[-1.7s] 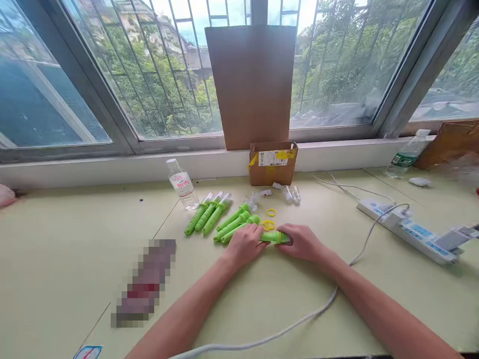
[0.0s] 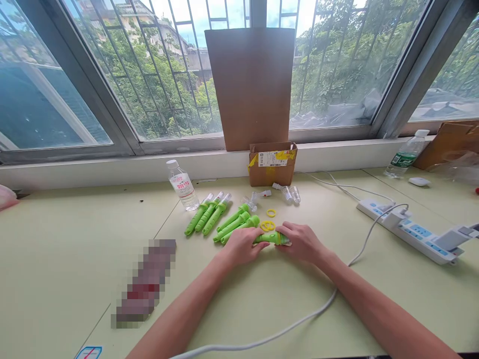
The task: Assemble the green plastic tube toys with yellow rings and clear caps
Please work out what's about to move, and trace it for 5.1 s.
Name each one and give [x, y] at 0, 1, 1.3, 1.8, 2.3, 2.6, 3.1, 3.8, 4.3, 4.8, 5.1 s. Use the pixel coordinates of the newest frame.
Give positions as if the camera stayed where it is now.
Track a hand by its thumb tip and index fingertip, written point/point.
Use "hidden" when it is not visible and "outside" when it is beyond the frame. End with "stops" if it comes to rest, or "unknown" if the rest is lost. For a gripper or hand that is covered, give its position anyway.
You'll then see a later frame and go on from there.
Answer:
green tube toy with clear cap: [268, 237] [267, 239] [267, 242] [268, 239] [264, 250] [266, 245] [267, 245] [268, 241] [269, 242] [270, 242] [267, 245]
left hand: [268, 244]/[264, 237] [266, 237]/[261, 251] [266, 246]/[259, 256] [267, 245]/[267, 242] [263, 268]/[254, 269] [259, 252]/[257, 254] [259, 251]/[258, 253] [254, 241]/[257, 244] [255, 242]/[258, 244] [257, 243]/[259, 244] [268, 255]/[263, 258]
right hand: [281, 243]/[278, 236] [282, 237]/[276, 235] [282, 240]/[276, 237] [285, 242]/[279, 238] [281, 237]/[276, 239] [286, 235]/[281, 238] [286, 237]/[282, 239] [291, 243]/[286, 242] [290, 241]/[285, 241] [290, 240]/[285, 241] [284, 231]/[280, 235]

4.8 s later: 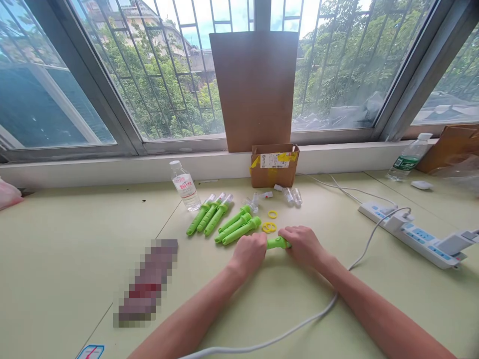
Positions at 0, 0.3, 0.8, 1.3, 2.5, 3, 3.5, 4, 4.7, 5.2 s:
green tube toy with clear cap: [271, 243] [268, 247] [271, 251] [270, 254] [268, 243] [266, 240] [267, 247] [269, 245] [269, 232] [236, 205]
left hand: [258, 244]/[260, 245] [269, 256]/[264, 259] [277, 249]/[262, 265] [281, 270]/[268, 269] [263, 253]/[259, 257] [257, 246]/[257, 247] [263, 260]/[260, 261] [259, 251]/[259, 255] [265, 237]/[261, 232] [235, 213]/[231, 209]
right hand: [291, 242]/[286, 242] [285, 232]/[281, 236] [283, 233]/[279, 235] [281, 235]/[280, 238] [286, 230]/[283, 235] [284, 231]/[282, 236] [280, 228]/[282, 234] [286, 229]/[285, 238] [286, 225]/[279, 224] [288, 223]/[284, 207]

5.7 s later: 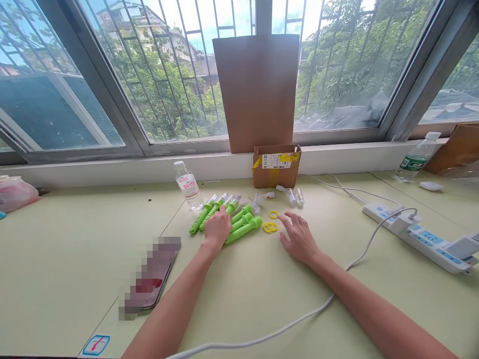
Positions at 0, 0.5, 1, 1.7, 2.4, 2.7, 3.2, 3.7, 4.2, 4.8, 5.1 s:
green tube without cap: [244, 230] [244, 230] [244, 230] [246, 229] [251, 229] [253, 228] [261, 234] [262, 233] [262, 234] [263, 236] [263, 238]
yellow plastic ring: [272, 228] [272, 228] [272, 228] [272, 228] [271, 232] [272, 228] [282, 222] [279, 225] [279, 226] stops
left hand: [229, 216]/[225, 213] [227, 216]/[225, 216] [230, 215]/[227, 215] [256, 231]/[252, 229] [259, 231]/[255, 229] [261, 231]/[257, 228] [266, 236]/[266, 230] [266, 236]/[266, 229] [266, 236]/[267, 229] [265, 236]/[266, 232] [268, 235]/[269, 240]
right hand: [285, 232]/[278, 218] [284, 234]/[277, 221] [284, 234]/[277, 222] [283, 235]/[273, 226] [277, 237]/[275, 237] [276, 234]/[276, 237] [285, 221]/[284, 223] [278, 233]/[280, 228] stops

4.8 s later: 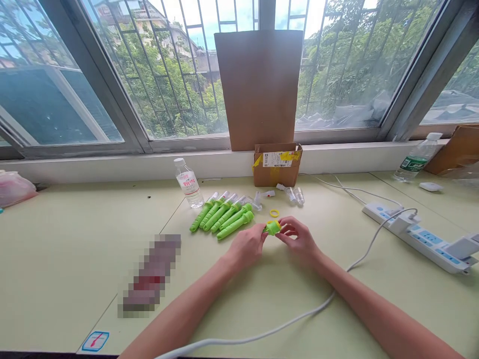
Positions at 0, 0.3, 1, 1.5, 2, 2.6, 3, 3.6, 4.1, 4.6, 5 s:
green tube without cap: [263, 234] [264, 236] [261, 240] [261, 241] [263, 237] [263, 237] [263, 237] [259, 244] [261, 246] stops
left hand: [265, 235]/[266, 230] [268, 233]/[269, 239] [269, 230]/[263, 242] [270, 231]/[263, 242] [273, 234]/[267, 242] [273, 239]/[269, 242] [272, 238]/[269, 242] [273, 237]/[271, 242] [272, 235]/[276, 241] [275, 239]/[278, 239] [279, 242]/[277, 243]

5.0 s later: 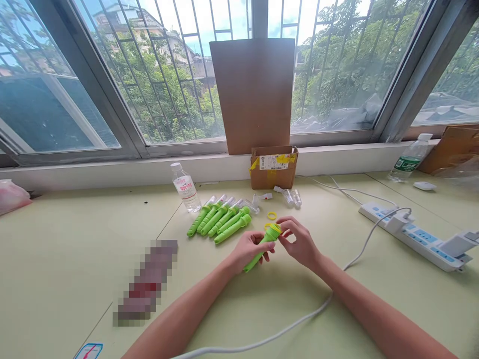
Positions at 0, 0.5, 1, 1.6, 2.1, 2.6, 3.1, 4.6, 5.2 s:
green tube without cap: [261, 249] [258, 252] [257, 250] [264, 239] [265, 237] [266, 239] [265, 237] [263, 244] [262, 245]
left hand: [276, 245]/[275, 246] [267, 235]/[267, 241] [270, 244]/[264, 236] [270, 243]/[270, 235] [276, 243]/[275, 238] [277, 242]/[275, 240] [274, 240]/[276, 239] [270, 236]/[277, 245] [269, 237]/[278, 245]
right hand: [279, 235]/[279, 234] [278, 239]/[285, 244] [273, 245]/[271, 238] [276, 235]/[285, 230] [275, 238]/[285, 230] [275, 236]/[286, 231] [274, 235]/[284, 228] [274, 238]/[285, 226] [275, 240]/[282, 230]

